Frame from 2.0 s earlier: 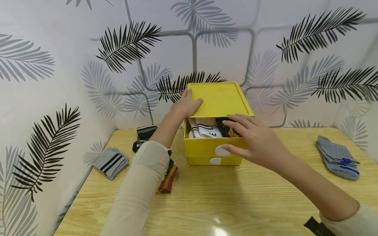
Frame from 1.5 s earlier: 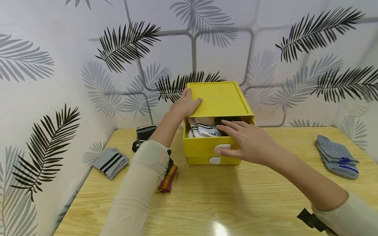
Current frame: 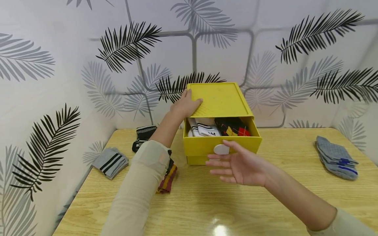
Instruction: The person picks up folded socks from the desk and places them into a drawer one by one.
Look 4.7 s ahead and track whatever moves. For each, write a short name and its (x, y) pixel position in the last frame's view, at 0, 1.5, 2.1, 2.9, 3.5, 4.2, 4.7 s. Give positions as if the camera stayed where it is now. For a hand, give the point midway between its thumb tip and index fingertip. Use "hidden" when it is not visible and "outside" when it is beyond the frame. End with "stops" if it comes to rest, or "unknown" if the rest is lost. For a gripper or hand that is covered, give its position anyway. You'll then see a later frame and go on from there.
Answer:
yellow plastic drawer with white handle: (221, 140) (219, 127) stops
yellow plastic drawer with white handle: hidden (216, 144) (217, 144) (219, 150) (220, 158) (222, 165) (221, 167)
right hand: (215, 146) (210, 144) (210, 143) (212, 156) (214, 167) (215, 178) (214, 186)

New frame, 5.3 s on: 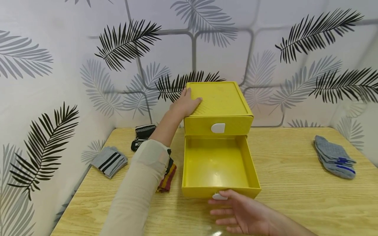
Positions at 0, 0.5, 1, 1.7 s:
right hand: (213, 192) (213, 192) (213, 192) (237, 177)

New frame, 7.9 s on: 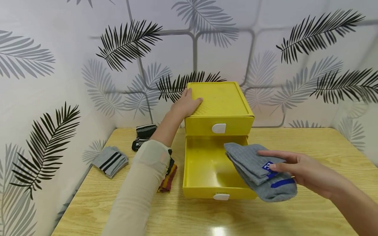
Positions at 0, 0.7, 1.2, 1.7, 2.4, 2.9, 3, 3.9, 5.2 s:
folded gray socks with blue markings: (261, 172) (230, 163) (212, 162) (204, 164) stops
folded purple socks with orange stripes: (167, 179) (167, 179) (167, 179) (167, 179) (167, 179) (167, 179) (167, 179) (167, 179) (158, 176)
right hand: (260, 155) (232, 146) (217, 148) (209, 155) (213, 156) (236, 108) (239, 100) (236, 93) unknown

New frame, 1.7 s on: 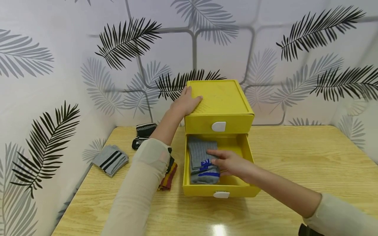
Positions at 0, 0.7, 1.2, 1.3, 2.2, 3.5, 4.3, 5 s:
folded purple socks with orange stripes: (168, 177) (168, 177) (168, 177) (168, 177) (168, 177) (158, 175) stops
right hand: (209, 153) (213, 155) (236, 107) (238, 98) (235, 92) unknown

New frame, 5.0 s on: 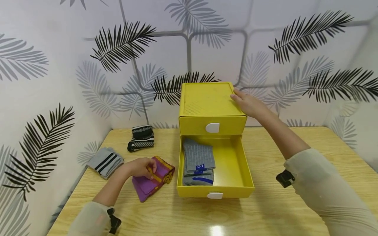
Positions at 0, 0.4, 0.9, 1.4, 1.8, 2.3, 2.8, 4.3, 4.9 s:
folded purple socks with orange stripes: (153, 178) (153, 179) (152, 184) (152, 181) (155, 174) (151, 163) (155, 156) (210, 162) (227, 161)
left hand: (157, 171) (157, 171) (155, 173) (156, 171) (157, 163) (151, 155) (153, 149) (203, 151) (217, 149)

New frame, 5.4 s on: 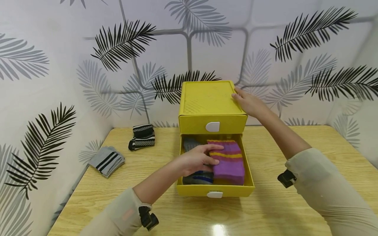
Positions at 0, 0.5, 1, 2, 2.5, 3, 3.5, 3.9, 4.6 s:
yellow plastic drawer with white handle: (216, 168) (216, 168) (216, 168) (215, 168) (214, 166) (214, 159) (214, 155) (214, 151) (212, 145)
left hand: (220, 152) (222, 158) (210, 151) (219, 190) (218, 184) (218, 173) (218, 163) (217, 156) (216, 148)

